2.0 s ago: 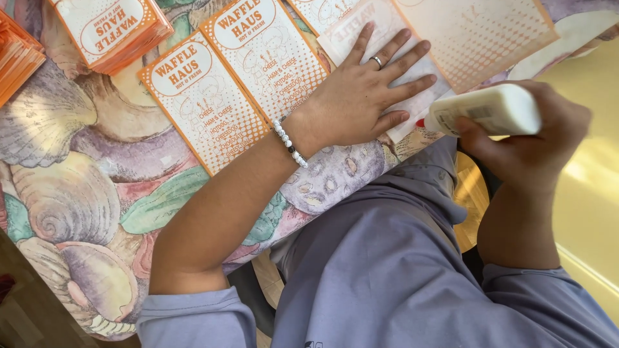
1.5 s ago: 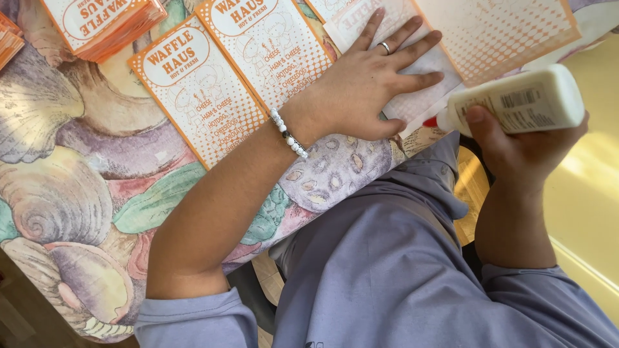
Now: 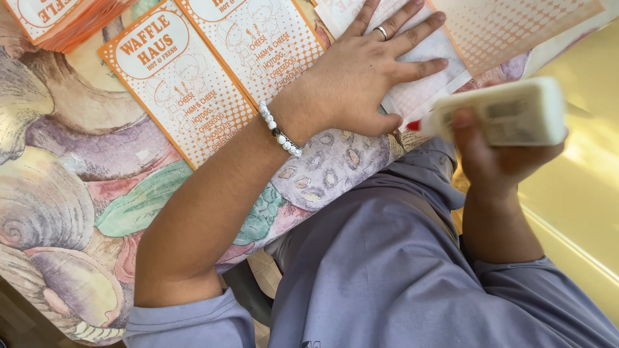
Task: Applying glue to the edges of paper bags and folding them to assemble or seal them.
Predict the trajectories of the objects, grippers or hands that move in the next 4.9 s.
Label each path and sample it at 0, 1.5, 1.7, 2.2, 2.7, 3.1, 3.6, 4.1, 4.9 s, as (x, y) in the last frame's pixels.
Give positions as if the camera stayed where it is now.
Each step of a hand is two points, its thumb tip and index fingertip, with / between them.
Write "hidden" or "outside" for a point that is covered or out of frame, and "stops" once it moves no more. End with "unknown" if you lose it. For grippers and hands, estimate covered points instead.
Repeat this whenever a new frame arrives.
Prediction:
white glue bottle with red tip: (498, 114) (572, 68) (581, 62) (603, 93) (589, 98) (466, 130) (448, 131) (464, 123) (465, 127)
orange and white Waffle Haus paper bag: (450, 34) (451, 31) (452, 28) (440, 47) (401, 49) (401, 43) (384, 43) (382, 49) (381, 50)
left hand: (396, 121)/(445, 63) (394, 123)/(449, 63) (397, 122)/(453, 61) (363, 90)/(405, 59) (417, 117)/(426, 41) (402, 76)/(417, 12) (375, 130)/(403, 85) stops
right hand: (462, 110)/(539, 110) (544, 57)/(598, 41) (546, 58)/outside (597, 84)/outside (573, 93)/outside (435, 124)/(462, 111) (425, 123)/(455, 109) (444, 109)/(465, 111) (447, 115)/(491, 106)

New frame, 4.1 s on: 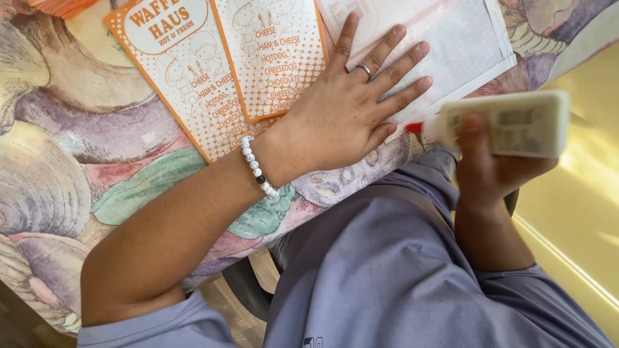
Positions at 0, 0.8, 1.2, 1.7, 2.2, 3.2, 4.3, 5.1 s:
white glue bottle with red tip: (498, 125) (499, 129) (524, 117) (563, 96) (582, 93) outside outside outside
orange and white Waffle Haus paper bag: (416, 41) (415, 42) (415, 36) (416, 33) (416, 35) (417, 35) (439, 73) (445, 100)
left hand: (398, 128)/(433, 82) (397, 128)/(432, 83) (395, 130)/(434, 82) (396, 132)/(435, 82) (395, 133)/(435, 83) (399, 124)/(433, 82) (432, 183)/(424, 142) (413, 157)/(408, 155)
right hand: (475, 109)/(494, 113) (476, 116)/(525, 109) (495, 103)/(524, 95) (533, 90)/(601, 94) (552, 84)/outside (605, 61)/outside (470, 49)/outside (504, 37)/(533, 31)

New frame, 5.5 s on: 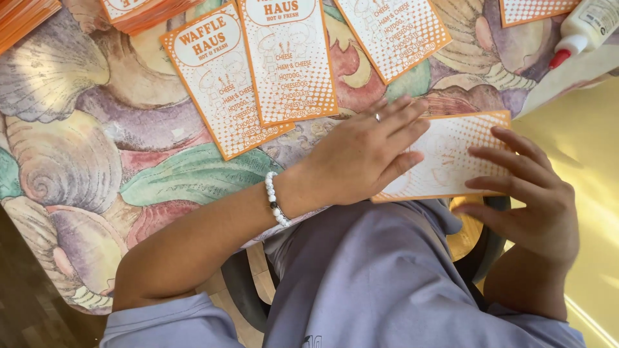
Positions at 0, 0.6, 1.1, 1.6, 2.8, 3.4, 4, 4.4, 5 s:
orange and white Waffle Haus paper bag: (443, 157) (443, 153) (483, 101) (459, 70) (438, 102) (451, 105) (431, 129) (431, 43) (437, 101)
left hand: (422, 157)/(428, 126) (404, 142)/(396, 136) (396, 105)/(400, 99) (372, 86)/(372, 81) (398, 78)/(402, 59) (419, 86)/(419, 57) (415, 93)/(416, 89) (328, 9)/(323, 12) (388, 58)/(383, 48)
right hand: (457, 208)/(472, 185) (479, 163)/(504, 124) (521, 183)/(564, 76) (485, 128)/(532, 63) (484, 117)/(495, 105) (507, 72)/outside (425, 96)/(445, 71) (469, 136)/(544, 7) (490, 107)/outside

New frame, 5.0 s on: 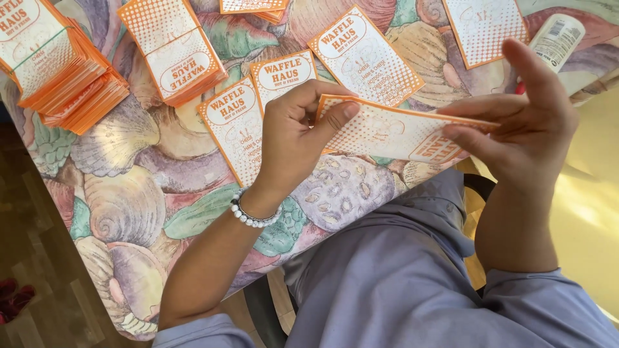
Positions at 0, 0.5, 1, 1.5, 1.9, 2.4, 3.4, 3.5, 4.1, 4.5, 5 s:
orange and white Waffle Haus paper bag: (401, 132) (407, 131) (414, 131) (416, 132) (420, 144) (406, 156) (417, 148) (416, 149) (418, 152) (446, 101) (450, 86)
left hand: (356, 106)/(353, 100) (351, 105)/(349, 96) (354, 105)/(353, 106) (362, 115)/(360, 114) (363, 131)/(363, 131) (384, 196)/(389, 151) (377, 202)/(382, 160) (377, 201)/(385, 161) (384, 203)/(384, 159) (392, 155)/(374, 103) (327, 90)/(324, 88)
right hand: (447, 133)/(510, 43) (469, 109)/(548, 44) (473, 106)/(491, 82) (489, 92)/(530, 58) (462, 89)/(474, 70) (418, 144)/(389, 138) (482, 101)/(455, 92) (500, 97)/(479, 85) (458, 130)/(468, 102) (512, 91)/(535, 90) (531, 89)/(549, 99)

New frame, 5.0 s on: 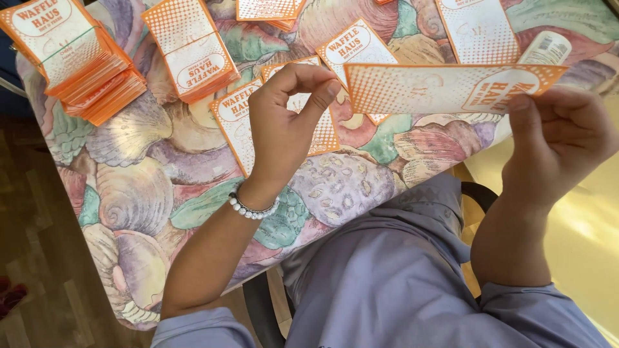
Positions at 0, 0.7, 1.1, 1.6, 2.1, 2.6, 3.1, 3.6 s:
orange and white Waffle Haus paper bag: (447, 89) (431, 101) (410, 110) (413, 99) (377, 103) (349, 97) stops
left hand: (335, 82)/(332, 81) (353, 94)/(349, 90) (338, 81)/(341, 85) (335, 36)/(339, 10) (328, 37)/(335, 8) (317, 51)/(339, 5) (322, 50)/(341, 21) (331, 41)/(340, 24)
right hand: (521, 92)/(537, 101) (482, 112)/(493, 106) (460, 120)/(470, 106) (436, 132)/(450, 119) (373, 162)/(386, 144) (336, 167)/(339, 116) (330, 166)/(341, 108) (332, 167)/(348, 117)

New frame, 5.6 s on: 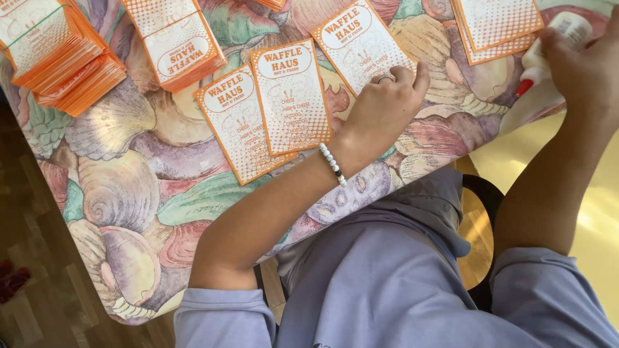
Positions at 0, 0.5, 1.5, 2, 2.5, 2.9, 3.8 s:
white glue bottle with red tip: (555, 44) (567, 102) (546, 118) (440, 145) (445, 155) (448, 165) (467, 153)
orange and white Waffle Haus paper bag: (364, 50) (429, 61) (416, 89) (404, 93) (404, 93) (405, 98) (406, 100)
left hand: (397, 89)/(421, 64) (434, 96)/(464, 53) (373, 156)/(393, 135) (374, 170)/(390, 151) (362, 188)/(370, 162) (364, 191)/(370, 160) (365, 193)/(370, 157)
right hand: (539, 28)/(601, 12) (557, 95)/(539, 99) (536, 125)/(528, 116) (428, 143)/(445, 127) (419, 151)/(439, 146) (430, 162)/(485, 165) (445, 142)/(467, 140)

